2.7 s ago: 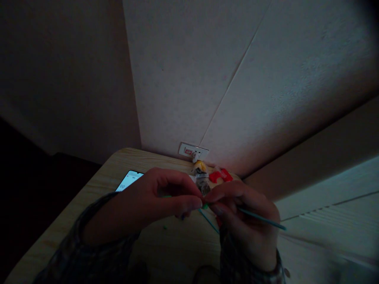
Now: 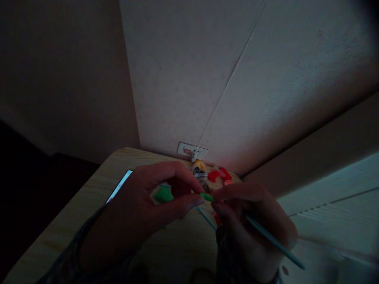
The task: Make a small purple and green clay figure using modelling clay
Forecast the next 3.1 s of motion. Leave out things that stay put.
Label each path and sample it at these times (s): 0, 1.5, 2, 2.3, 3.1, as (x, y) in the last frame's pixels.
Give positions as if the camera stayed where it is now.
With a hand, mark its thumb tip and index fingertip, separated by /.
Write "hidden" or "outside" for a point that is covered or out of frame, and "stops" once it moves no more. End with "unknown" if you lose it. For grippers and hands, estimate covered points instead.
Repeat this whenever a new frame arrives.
teal plastic clay knife: (264, 232) (253, 250) stops
right hand: (209, 202)/(214, 202) (213, 209)/(213, 220) (212, 211)/(211, 219) unknown

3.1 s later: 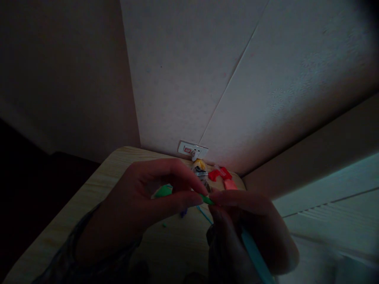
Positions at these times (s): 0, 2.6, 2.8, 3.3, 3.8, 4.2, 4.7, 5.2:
teal plastic clay knife: (251, 248) hidden hidden hidden (209, 192) (206, 196) (217, 203) (212, 197)
small green clay leaf: (207, 200) hidden (180, 230) stops
small green clay piece: (164, 226) (164, 226) (164, 226) (164, 226) (164, 226) (164, 226) (168, 217) (171, 208)
packet of green clay: (164, 191) (164, 191) (164, 191) (168, 195) (168, 197) (165, 199) (163, 194) (163, 194)
left hand: (204, 194)/(203, 199) (179, 227)/(181, 228) (177, 230)/(181, 226) (171, 207)/(176, 190) (170, 200)/(174, 190) (164, 201)/(171, 191) (168, 222)/(171, 219) (169, 210)/(172, 209)

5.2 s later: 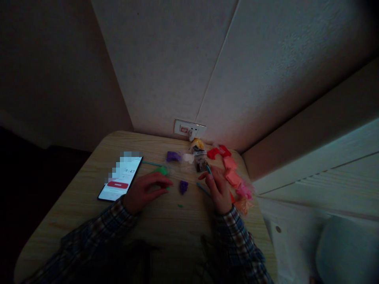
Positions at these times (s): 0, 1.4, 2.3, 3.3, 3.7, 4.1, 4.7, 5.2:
teal plastic clay knife: (210, 173) (196, 175) stops
small green clay piece: (170, 187) (176, 184) (180, 192) (179, 193) (179, 194) (179, 193) (175, 190) hidden
left hand: (167, 188)/(170, 187) (177, 187)/(175, 180) (182, 195)/(179, 193) (181, 194)/(177, 194) (180, 198)/(179, 196) (181, 196)/(178, 194) (177, 190)/(174, 192) (176, 190)/(174, 189)
right hand: (208, 175)/(199, 180) (193, 183)/(190, 176) (182, 193)/(182, 191) (182, 194)/(181, 193) (181, 196)/(180, 194) (181, 197)/(179, 192) (196, 185)/(192, 183) (202, 178)/(199, 175)

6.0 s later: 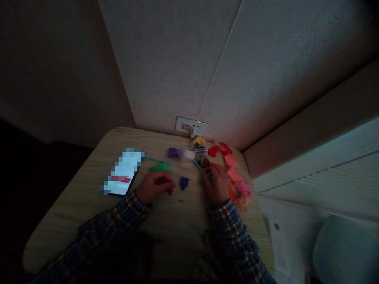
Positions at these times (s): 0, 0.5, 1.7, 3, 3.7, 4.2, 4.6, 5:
teal plastic clay knife: (201, 170) (189, 179) (199, 187) (207, 199) (203, 201) (202, 200) (201, 200) (207, 199)
small green clay piece: hidden (171, 197) (174, 195) (186, 192) hidden hidden hidden hidden
left hand: (175, 185)/(174, 186) (171, 195)/(169, 196) (174, 193)/(174, 194) (182, 197)/(184, 194) (182, 203)/(189, 198) (186, 204)/(190, 197) (182, 203)/(190, 196) (182, 198)/(187, 195)
right hand: (205, 172)/(203, 172) (195, 183)/(194, 185) (204, 189)/(203, 191) (208, 200)/(207, 201) (203, 203)/(201, 202) (202, 201)/(201, 202) (202, 199)/(201, 200) (208, 195)/(203, 198)

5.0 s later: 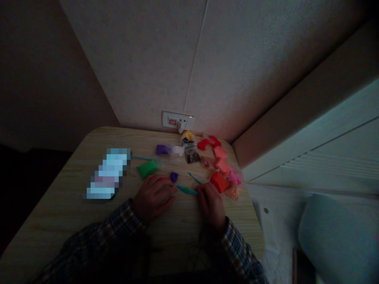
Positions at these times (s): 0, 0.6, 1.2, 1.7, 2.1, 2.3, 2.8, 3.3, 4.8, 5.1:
teal plastic clay knife: (195, 193) (193, 197) (193, 191) (193, 193) (196, 204) (195, 203) (189, 188) (178, 191) (171, 191) (171, 191)
small green clay piece: hidden (179, 194) (175, 187) (162, 188) (163, 188) (163, 188) (164, 189) (161, 185) stops
left hand: (172, 195)/(177, 192) (180, 194)/(181, 191) (173, 188)/(175, 189) (162, 183)/(165, 184) (163, 188)/(165, 186) (164, 190)/(166, 186) (164, 189)/(164, 188) (160, 188)/(162, 184) (158, 192)/(161, 187) (158, 192)/(161, 187)
right hand: (199, 189)/(195, 192) (196, 192)/(190, 196) (198, 190)/(189, 191) (199, 190)/(193, 194) (203, 188)/(196, 193) (201, 190)/(194, 199) (193, 191)/(191, 199) (181, 192)/(180, 198) (176, 197)/(174, 204) (176, 198)/(172, 204)

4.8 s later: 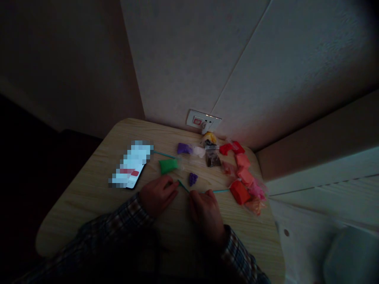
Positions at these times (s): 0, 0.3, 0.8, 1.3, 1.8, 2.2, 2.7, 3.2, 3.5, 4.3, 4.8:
teal plastic clay knife: (188, 191) (189, 191) (191, 191) (189, 193) (189, 193) (192, 190) (192, 189) (192, 190) (190, 193) (190, 193) (190, 200)
right hand: (192, 198)/(189, 204) (193, 199)/(189, 205) (194, 196)/(192, 205) (193, 197)/(191, 206) (193, 198)/(191, 205) (198, 192)/(194, 198) (198, 192)/(194, 198) (199, 195)/(194, 200) (196, 196)/(194, 203) (198, 199)/(194, 203) (198, 203)/(196, 210)

